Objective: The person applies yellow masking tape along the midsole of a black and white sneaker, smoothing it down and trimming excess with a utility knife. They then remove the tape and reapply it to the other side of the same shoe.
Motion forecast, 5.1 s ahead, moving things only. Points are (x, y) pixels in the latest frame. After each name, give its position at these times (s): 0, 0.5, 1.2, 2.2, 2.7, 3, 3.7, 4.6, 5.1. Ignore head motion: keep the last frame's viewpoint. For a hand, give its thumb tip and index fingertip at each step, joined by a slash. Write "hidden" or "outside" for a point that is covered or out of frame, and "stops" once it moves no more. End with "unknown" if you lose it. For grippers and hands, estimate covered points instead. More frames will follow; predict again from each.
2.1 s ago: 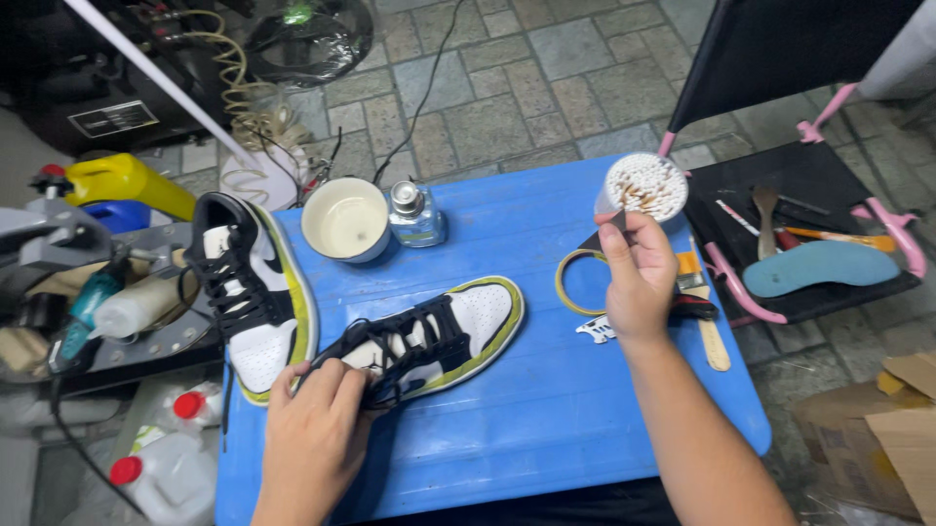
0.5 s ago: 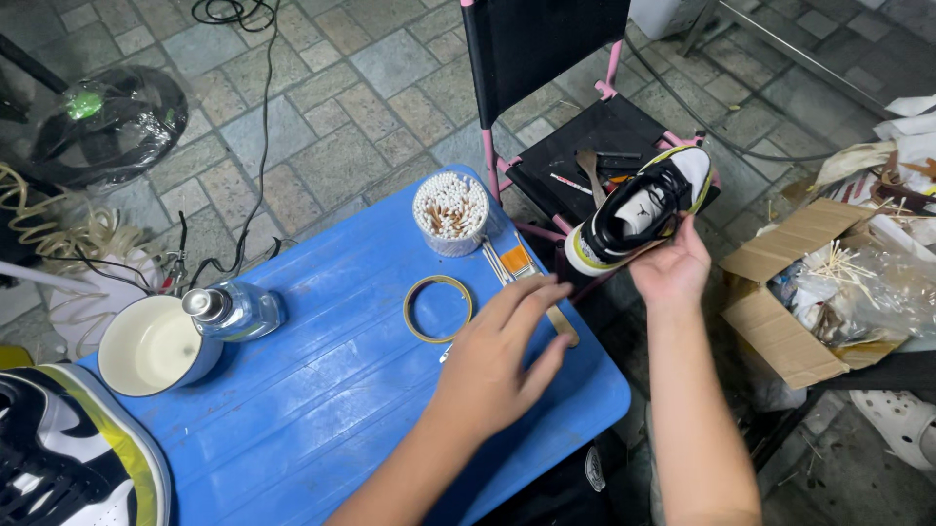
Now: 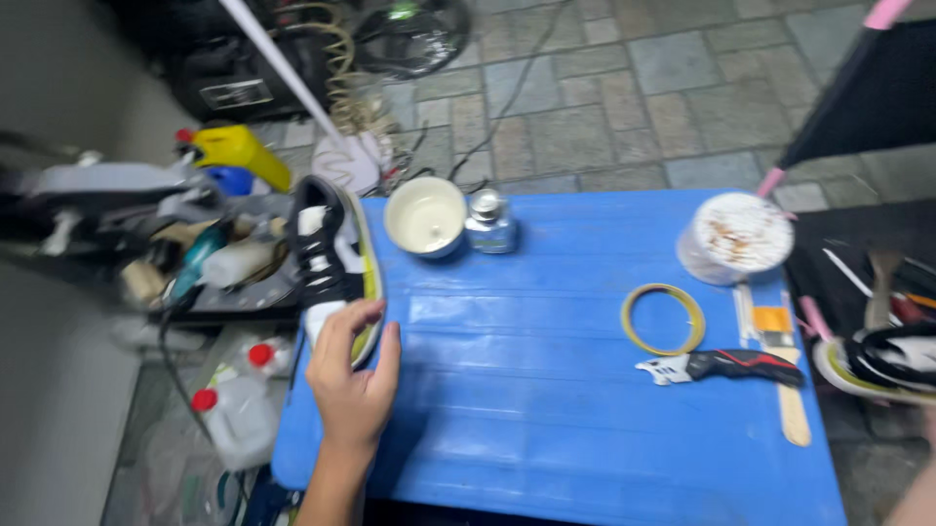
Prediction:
black and white sneaker: (886, 362) hidden hidden hidden (833, 331) stops
black and white sneaker: (333, 263) (372, 239) (397, 350) (450, 339) (451, 329) (480, 323) (509, 359) (427, 331) (416, 310)
small utility blade: hidden hidden (616, 281) (577, 315) (596, 248) (595, 227) hidden hidden (526, 283)
strip of yellow masking tape: (369, 278) (405, 285) (287, 365) (439, 383) (456, 359) (485, 342) (515, 359) (461, 272) (449, 276)
left hand: (397, 328)/(379, 306) (406, 240)/(343, 216) (433, 382)/(442, 308) (395, 383)/(390, 372) (429, 396)/(408, 336) (429, 368)/(427, 292) (473, 323)/(474, 259) (455, 306)/(476, 230) (441, 300)/(458, 253)

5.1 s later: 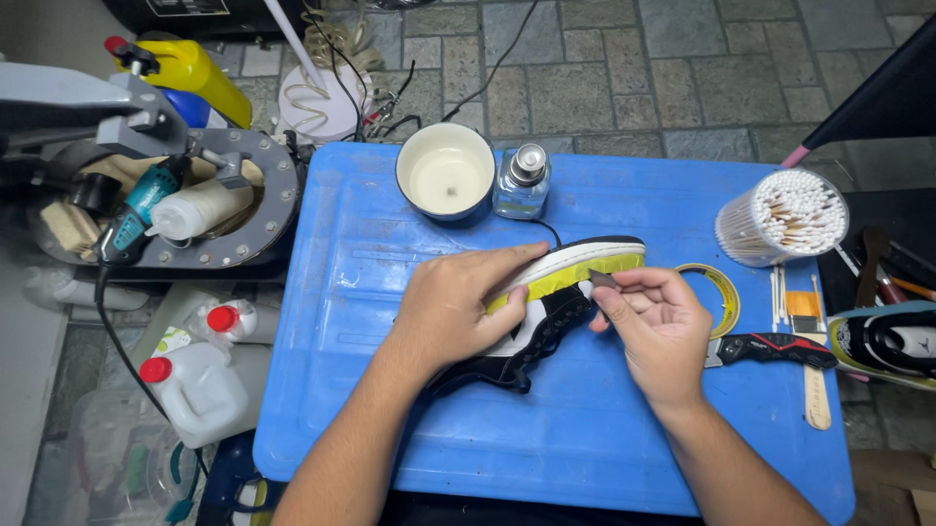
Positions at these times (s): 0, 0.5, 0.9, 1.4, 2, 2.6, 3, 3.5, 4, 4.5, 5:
black and white sneaker: (529, 311) (536, 310) (536, 313) (537, 312) (521, 315) (506, 315) (499, 321) (502, 320) (508, 317) (525, 301) (524, 289)
small utility blade: (601, 279) (598, 278) (621, 273) (655, 252) (647, 258) (613, 336) (587, 348) stops
strip of yellow masking tape: (567, 275) (570, 276) (596, 268) (615, 263) (560, 277) (418, 338) (401, 357) (397, 358) (406, 353) (369, 352) (365, 350)
left hand: (522, 293)/(545, 242) (532, 291)/(550, 247) (566, 286)/(580, 255) (575, 281)/(580, 255) (462, 299)/(460, 298) (412, 338)/(408, 330) (418, 369)/(402, 343) (422, 365)/(387, 359) (402, 364)/(393, 378) (349, 359)/(349, 380) (353, 360)/(340, 389)
right hand: (604, 293)/(616, 275) (607, 289)/(611, 274) (631, 278)/(639, 265) (653, 263)/(667, 240) (648, 267)/(656, 250) (628, 339)/(614, 327) (600, 356)/(587, 340) (632, 303)/(656, 263) (591, 304)/(606, 234) (605, 288)/(618, 233) (595, 329)/(604, 249)

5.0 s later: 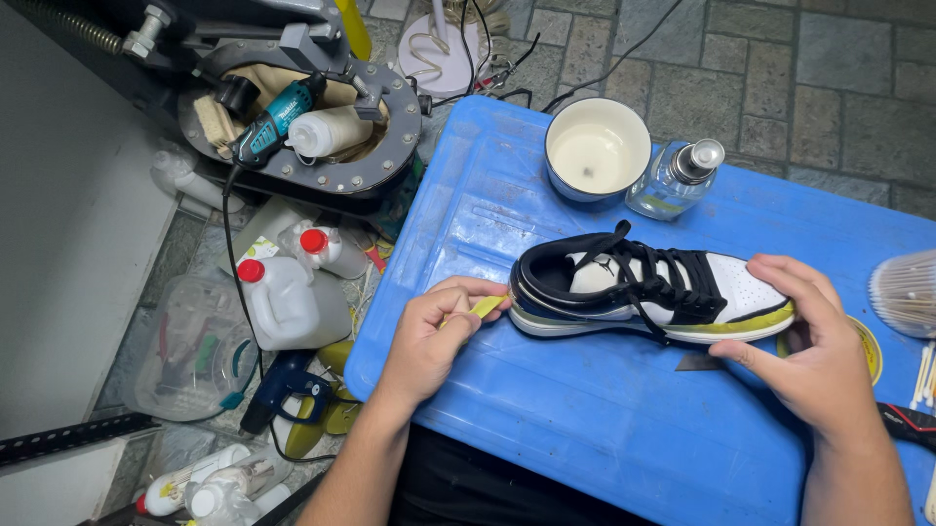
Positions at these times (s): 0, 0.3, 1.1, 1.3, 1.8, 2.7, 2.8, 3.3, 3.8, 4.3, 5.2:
black and white sneaker: (648, 289) (643, 273) (645, 263) (641, 268) (647, 270) (646, 270) (645, 266) (656, 274) (656, 272) (652, 268) (648, 271)
strip of yellow masking tape: (487, 307) (507, 304) (668, 346) (683, 360) (498, 326) (508, 315) (511, 316) (580, 329) (585, 323) (612, 300) (733, 346)
left hand: (473, 314)/(455, 338) (490, 317)/(471, 340) (711, 472)/(663, 460) (735, 491)/(689, 463) (507, 277)/(475, 287) (519, 275)/(496, 234) (528, 283)/(504, 231) (564, 310)/(528, 260) (556, 303)/(528, 256) (619, 328)/(605, 300) (741, 432)/(735, 417)
right hand: (719, 348)/(754, 269) (714, 333)/(766, 262) (702, 325)/(767, 264) (705, 326)/(771, 264) (720, 328)/(781, 272) (723, 329)/(778, 276) (733, 320)/(781, 270) (766, 295)/(788, 252) (762, 295)/(789, 252) (733, 303)/(789, 267) (716, 310)/(773, 265)

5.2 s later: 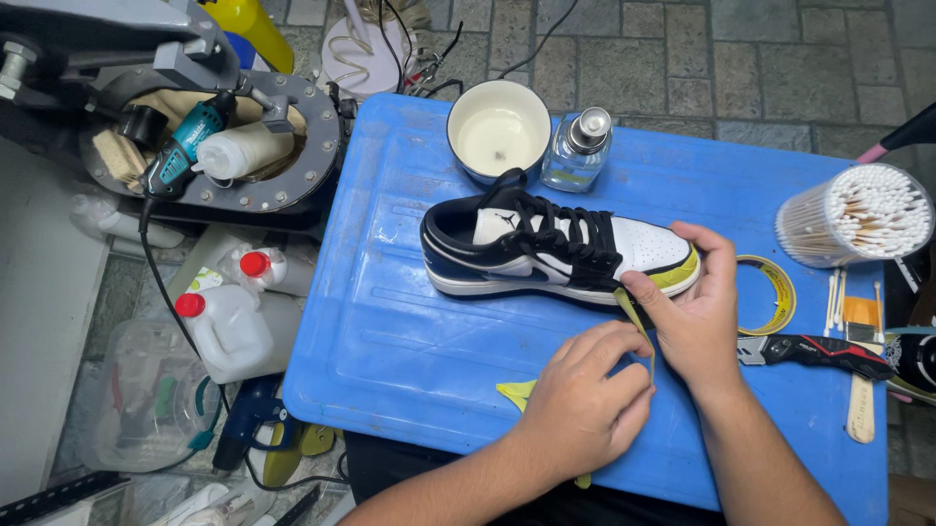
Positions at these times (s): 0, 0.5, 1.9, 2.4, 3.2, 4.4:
black and white sneaker: (559, 250) (553, 260) (544, 263) (528, 260) (539, 266) (540, 263)
strip of yellow masking tape: (632, 314) (611, 357) (521, 401) stops
left hand: (648, 396)/(640, 383) (602, 370)/(578, 364) (434, 158)/(464, 185) (464, 264)/(466, 247) (494, 261)/(475, 245) (504, 270)/(472, 266)
right hand: (624, 280)/(671, 228) (614, 320)/(651, 224) (510, 319)/(520, 278) (551, 270)/(550, 256) (515, 301)/(516, 272) (535, 278)/(500, 241)

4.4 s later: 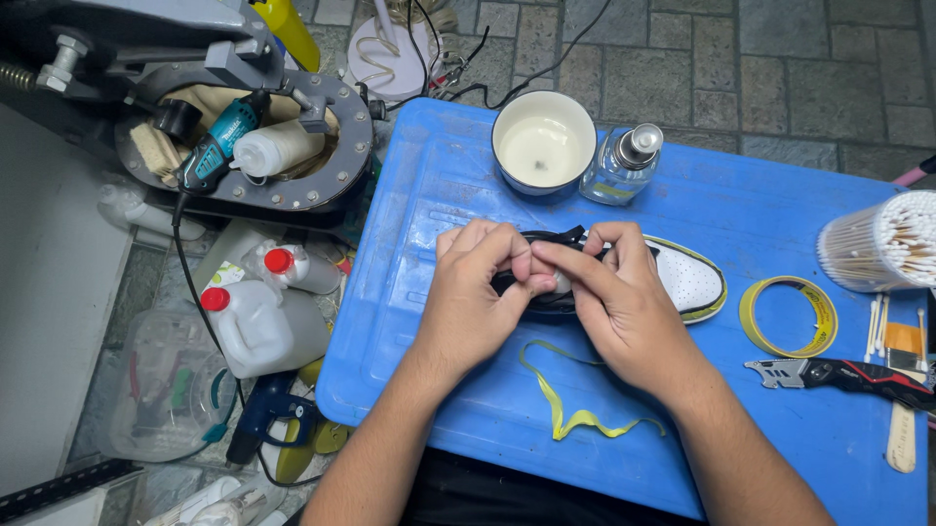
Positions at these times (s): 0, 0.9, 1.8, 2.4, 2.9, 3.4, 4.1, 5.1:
black and white sneaker: (588, 275) (586, 272) (590, 270) (588, 271) (590, 270) (590, 272) (617, 264) (609, 267)
strip of yellow masking tape: (557, 412) (557, 412) (557, 412) (557, 412) (557, 412) (557, 412) (563, 396) (665, 365)
left hand: (551, 280)/(519, 275) (537, 263)/(542, 249) (530, 274)/(545, 253) (531, 288)/(534, 265) (526, 261)/(518, 246) (521, 264)/(519, 237) (589, 285)/(558, 224) (623, 315)/(622, 240)
right hand: (579, 290)/(547, 251) (583, 286)/(577, 279) (585, 287)/(576, 274) (586, 285)/(576, 273) (587, 289)/(573, 271) (580, 302)/(586, 281) (684, 335)/(679, 314) (778, 331)/(779, 324)

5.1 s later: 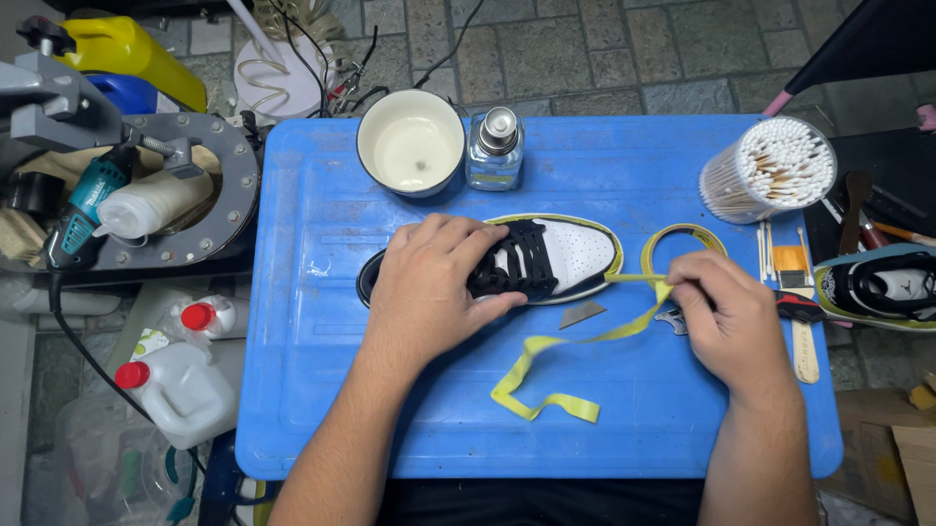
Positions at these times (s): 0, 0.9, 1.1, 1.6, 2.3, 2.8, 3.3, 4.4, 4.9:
black and white sneaker: (493, 263) (496, 293) (493, 298) (495, 338) (493, 349) (479, 301) (455, 284) stops
strip of yellow masking tape: (585, 340) (754, 327) (706, 302) (658, 314) (600, 334) (650, 292) (678, 298) (648, 283) (616, 329)
left hand: (518, 306)/(499, 233) (504, 342)/(510, 269) (500, 348)/(510, 277) (502, 379)/(503, 329) (507, 368)/(505, 341) (487, 361)/(479, 285) (554, 362)/(552, 335) (555, 293)/(546, 271) (563, 320)/(579, 297)
right hand: (673, 286)/(672, 280) (700, 254)/(726, 254) (639, 222)/(654, 214) (574, 286)/(568, 257) (541, 263)/(554, 252) (584, 226)/(605, 225) (608, 220)/(630, 226) (623, 270)/(605, 239) (591, 305)/(574, 273)

